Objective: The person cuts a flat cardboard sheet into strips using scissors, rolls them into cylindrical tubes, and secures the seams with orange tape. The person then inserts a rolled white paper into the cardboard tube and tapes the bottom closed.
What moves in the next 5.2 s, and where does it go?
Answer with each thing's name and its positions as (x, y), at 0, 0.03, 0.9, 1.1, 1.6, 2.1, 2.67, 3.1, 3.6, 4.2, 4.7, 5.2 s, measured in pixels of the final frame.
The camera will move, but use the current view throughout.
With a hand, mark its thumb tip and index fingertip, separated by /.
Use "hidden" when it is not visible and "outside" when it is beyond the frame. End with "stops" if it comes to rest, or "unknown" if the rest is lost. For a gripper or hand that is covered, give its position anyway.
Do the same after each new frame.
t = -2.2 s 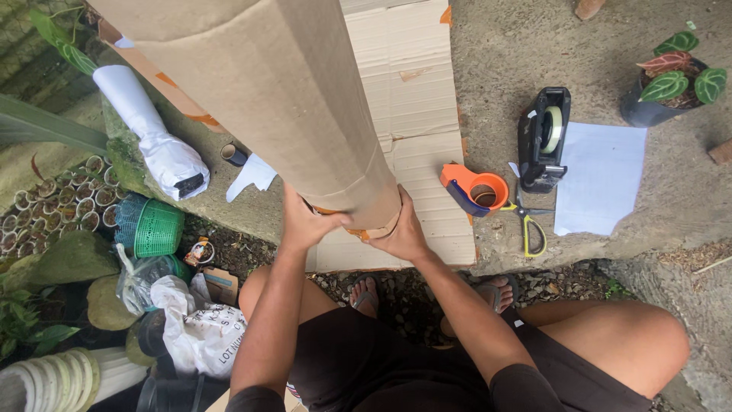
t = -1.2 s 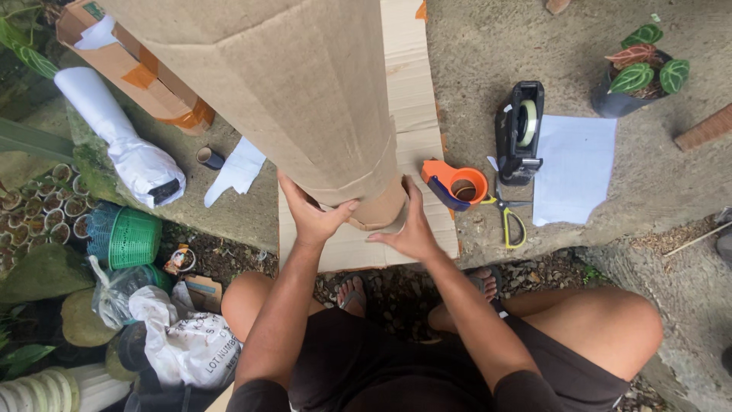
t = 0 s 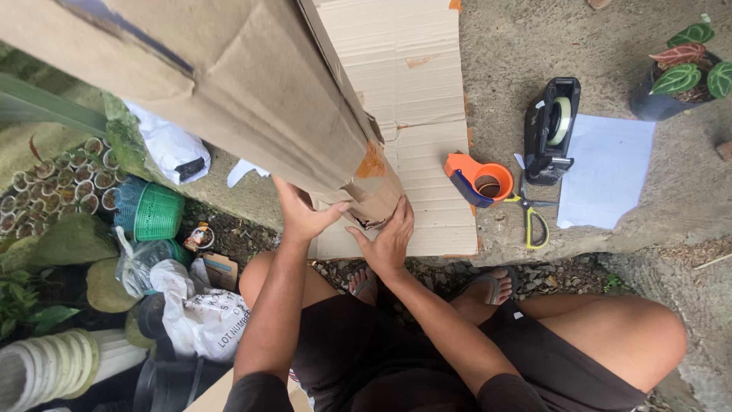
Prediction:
long rolled cardboard tube: (252, 92) (251, 94) (328, 121) (328, 121) (328, 121) (328, 121) (328, 121) (378, 109) (393, 114) (279, 126) (299, 115) (314, 146)
orange and blue tape dispenser: (477, 180) (477, 180) (489, 168) (470, 239) (443, 309) (417, 261) (419, 238) (420, 235) (438, 228) (446, 227) (464, 228) (472, 232)
strip of orange tape: hidden hidden hidden hidden hidden (369, 222) (370, 209) (377, 212) (378, 226) (387, 236) (397, 239) (406, 243)
left hand: (346, 204)/(288, 151) (347, 202)/(288, 150) (305, 217)/(297, 194) (387, 266)/(393, 245) (414, 290)/(425, 288) (354, 215)/(350, 206) (367, 209)/(306, 191) (359, 200)/(332, 151) (361, 226)/(326, 133) (288, 78)/(333, 71) (387, 112)/(404, 167) (418, 164)/(420, 202)
right hand: (347, 228)/(405, 195) (349, 229)/(405, 195) (486, 191)/(508, 187) (487, 264)/(499, 251) (470, 336)/(478, 311) (434, 288)/(449, 267) (432, 263)/(449, 243) (435, 260)/(453, 242) (453, 255)/(471, 234) (455, 261)/(466, 232) (467, 262)/(481, 237) (475, 266)/(491, 248)

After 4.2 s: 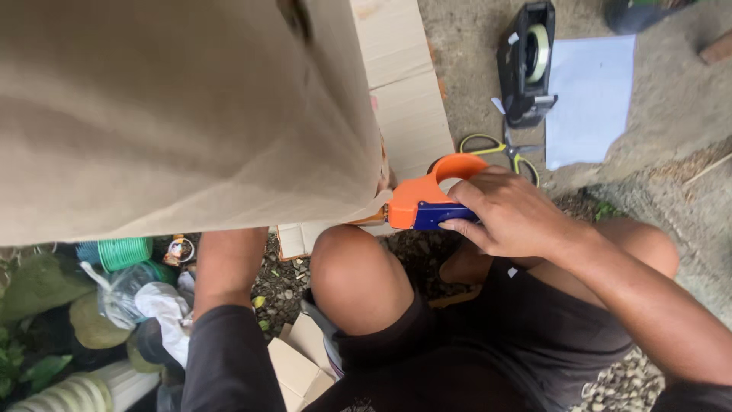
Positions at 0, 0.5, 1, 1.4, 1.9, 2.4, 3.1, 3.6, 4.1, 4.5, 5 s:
long rolled cardboard tube: (217, 120) (226, 110) (249, 156) (378, 110) (327, 152) (346, 147) (331, 166) (323, 174) (313, 158) (288, 188) (289, 175)
orange and blue tape dispenser: (432, 197) (447, 196) (456, 199) (452, 203) (452, 190) (463, 182) (518, 193) (500, 190) (525, 181) (592, 175) (455, 104)
strip of orange tape: (371, 217) (382, 220) (393, 222) (394, 225) (393, 219) (393, 214) (419, 203) (423, 197) (419, 187) (415, 199) (416, 183)
left hand: (214, 57)/(266, 37) (340, 77)/(373, 137) (388, 133)/(399, 175) (383, 159)/(410, 180) (381, 209)/(386, 209) (392, 215)/(394, 213) (398, 213)/(390, 204) (405, 206)/(396, 196) (399, 196)/(391, 188) (393, 207)/(393, 201) (408, 182)/(397, 182)
right hand: (448, 228)/(454, 195) (460, 228)/(471, 198) (470, 232)/(484, 208) (469, 240)/(479, 213) (469, 235)/(476, 209) (474, 224)/(488, 208) (526, 244)/(547, 223) (485, 207)/(520, 208) (504, 222)/(546, 208) (523, 189)/(532, 175) (449, 134)/(454, 130)

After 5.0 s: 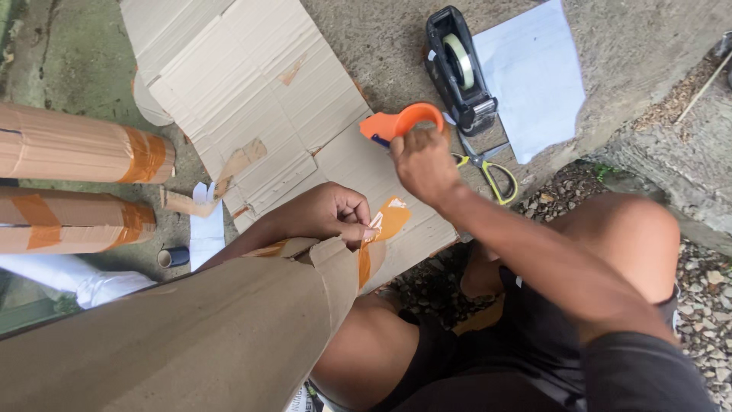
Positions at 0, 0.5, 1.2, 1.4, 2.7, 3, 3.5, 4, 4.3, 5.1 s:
long rolled cardboard tube: (200, 338) (211, 294) (216, 307) (193, 318) (117, 394) (118, 381) (135, 368) (155, 376) (171, 383) (170, 295)
strip of orange tape: (380, 231) (365, 229) (352, 235) (340, 236) (322, 277) (321, 269) (325, 264) (327, 268) (335, 266) (346, 238)
left hand: (371, 234)/(361, 237) (363, 226)/(355, 236) (287, 214)/(328, 247) (283, 219)/(316, 245) (318, 290)/(259, 314) (324, 286)/(265, 304) (331, 288)/(303, 287) (336, 297)/(318, 288) (343, 292)/(325, 278) (363, 252)/(347, 230)
right hand: (406, 156)/(410, 150) (388, 210)/(381, 197) (335, 202)/(334, 201) (313, 208)/(311, 207) (317, 238)/(316, 240) (310, 230)/(310, 229) (306, 230)/(305, 233) (308, 239)/(299, 228) (310, 237)/(300, 217) (355, 209)/(331, 194)

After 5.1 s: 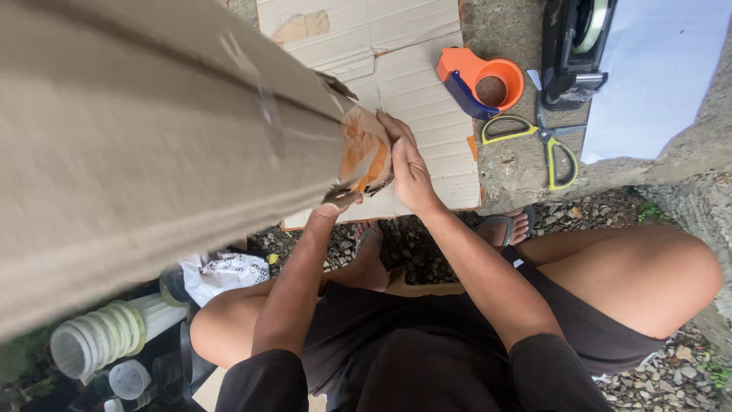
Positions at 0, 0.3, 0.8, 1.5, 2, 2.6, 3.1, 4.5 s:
long rolled cardboard tube: (189, 132) (182, 127) (197, 128) (216, 114) stops
orange and blue tape dispenser: (478, 82) (478, 82) (478, 82) (485, 77) (456, 260) (433, 227) (442, 186) (443, 191)
strip of orange tape: (374, 167) (364, 162) (370, 158) (324, 172) stops
strip of orange tape: hidden hidden hidden hidden hidden (368, 198) (380, 173) (379, 178)
left hand: (377, 191)/(371, 162) (388, 184)/(368, 150) (383, 191)/(357, 137) (404, 237)/(408, 217) (396, 245)/(424, 241) (342, 196)/(340, 193) (362, 176)/(345, 166) (372, 157)/(296, 148)
right hand: (397, 142)/(379, 116) (390, 159)/(391, 120) (439, 109)/(482, 74) (482, 116)/(507, 97) (467, 291)/(478, 270) (437, 256)/(462, 236) (441, 213)/(468, 191) (444, 218)/(471, 192)

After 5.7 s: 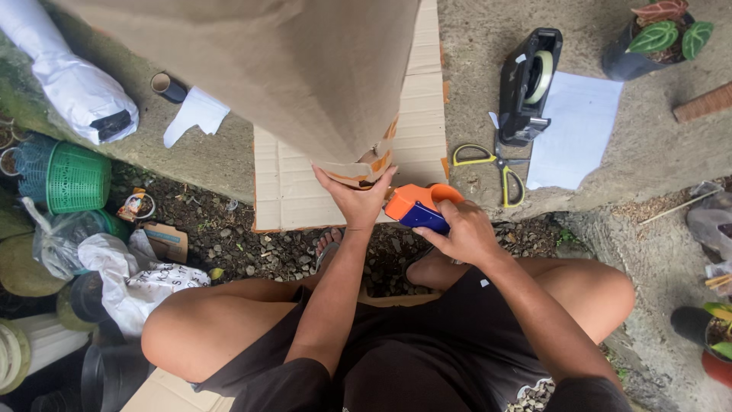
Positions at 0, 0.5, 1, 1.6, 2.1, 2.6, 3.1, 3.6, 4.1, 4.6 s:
long rolled cardboard tube: (303, 69) (283, 71) (309, 67) (299, 54) (319, 64) (293, 52) (224, 58) (294, 78) (318, 99) (318, 99)
orange and blue tape dispenser: (421, 207) (433, 218) (438, 200) (440, 199) (446, 212) (449, 207) (527, 216) (535, 256) (532, 299) (526, 269)
strip of orange tape: (379, 164) hidden hidden hidden hidden hidden (357, 163) (366, 170) (376, 178) (376, 178)
strip of orange tape: (388, 195) (394, 201) (386, 192) (389, 190) (390, 195) (393, 194) (465, 182) (462, 208) (446, 256) (457, 275)
left hand: (392, 169)/(311, 163) (388, 172)/(314, 164) (382, 199)/(330, 155) (376, 203)/(363, 166) (377, 205)/(361, 163) (374, 203)/(365, 171) (366, 197)/(355, 164) (373, 214)/(342, 166) (416, 227)/(423, 223) (431, 321)/(429, 319)
right hand: (418, 231)/(441, 214) (432, 244)/(451, 227) (435, 224)/(455, 212) (437, 218)/(458, 200) (443, 236)/(468, 221) (448, 230)/(467, 208) (517, 239)/(545, 220) (529, 289)/(564, 268) (533, 338)/(563, 312) (515, 289)/(545, 284)

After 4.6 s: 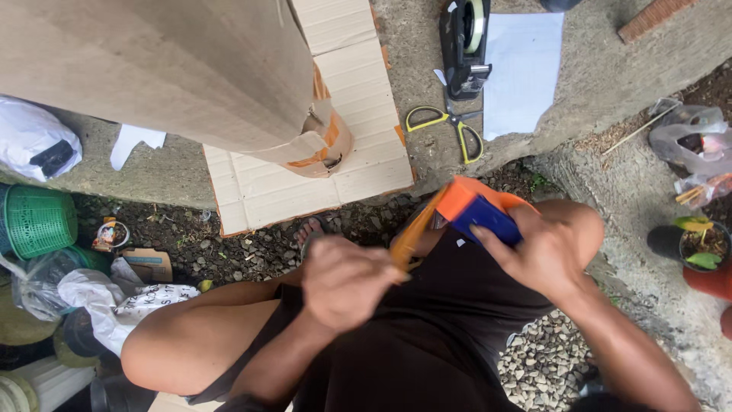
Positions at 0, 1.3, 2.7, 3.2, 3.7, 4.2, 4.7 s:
long rolled cardboard tube: (200, 69) (200, 69) (181, 72) (142, 116) (245, 115) (262, 96) (258, 107)
orange and blue tape dispenser: (483, 212) (550, 67) (550, 67) (550, 67) (550, 67) hidden hidden
strip of orange tape: (324, 143) hidden hidden (325, 148) (311, 161) (307, 172) (305, 173)
strip of orange tape: (416, 231) (346, 212) (347, 163) (337, 169) stops
left hand: (393, 280)/(387, 278) (308, 219)/(305, 214) (226, 154)/(237, 133) (274, 54)/(323, 99) (335, 97)/(333, 141) (337, 144)/(333, 157) (333, 151)/(326, 157)
right hand: (480, 234)/(509, 223) (380, 215)/(382, 211) (368, 154)/(379, 146) (346, 161)/(354, 148) (341, 167)/(345, 158) (358, 168)/(361, 157) (344, 157)/(347, 148)

